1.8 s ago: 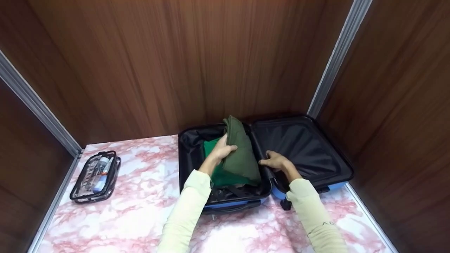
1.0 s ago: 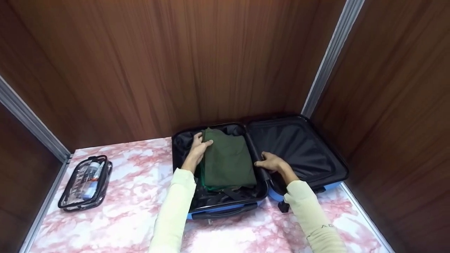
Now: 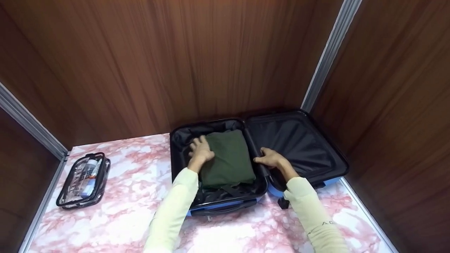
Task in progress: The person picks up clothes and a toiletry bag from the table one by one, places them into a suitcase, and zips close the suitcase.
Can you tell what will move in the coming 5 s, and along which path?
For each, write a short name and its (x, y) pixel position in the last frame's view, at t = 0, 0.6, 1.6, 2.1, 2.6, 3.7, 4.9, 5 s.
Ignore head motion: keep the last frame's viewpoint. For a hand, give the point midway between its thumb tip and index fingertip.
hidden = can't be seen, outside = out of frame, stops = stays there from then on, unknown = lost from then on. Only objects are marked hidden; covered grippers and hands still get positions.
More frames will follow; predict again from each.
left hand: (212, 143) (250, 170) (246, 157) (198, 150) (146, 163) (78, 189) (81, 196) (80, 197)

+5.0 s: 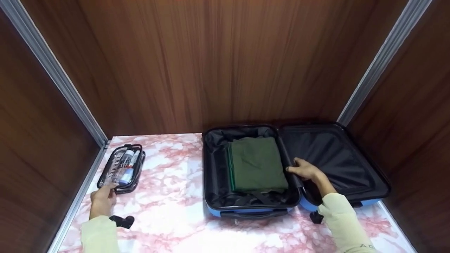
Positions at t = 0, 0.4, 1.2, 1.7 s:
left hand: (119, 184) (121, 179) (121, 172) (116, 169)

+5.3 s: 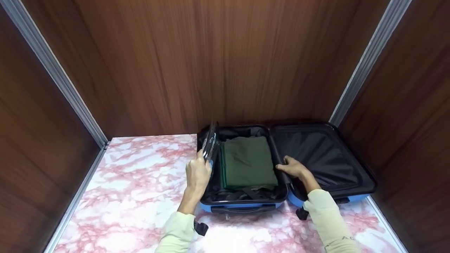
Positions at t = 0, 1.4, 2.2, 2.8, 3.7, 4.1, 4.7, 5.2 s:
clear toiletry bag with black trim: (210, 145) (216, 153) (218, 162) (219, 166) stops
left hand: (209, 153) (219, 160) (238, 168) (203, 180) stops
right hand: (284, 159) (284, 159) (284, 163) (343, 171) (371, 184) unknown

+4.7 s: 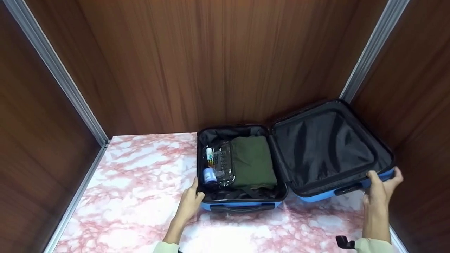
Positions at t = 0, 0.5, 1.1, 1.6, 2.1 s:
blue hard-shell suitcase: (281, 162) (282, 160) (281, 157) (275, 155) (266, 155)
right hand: (383, 166) (374, 148) (349, 140) (324, 143) (297, 148)

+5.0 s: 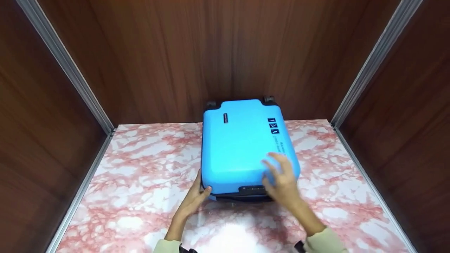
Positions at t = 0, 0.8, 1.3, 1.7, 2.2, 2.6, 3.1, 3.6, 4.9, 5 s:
right hand: (267, 164) (294, 163) (294, 166) (297, 173) (288, 178) (290, 185) (292, 192) (290, 194) (246, 201) (241, 201)

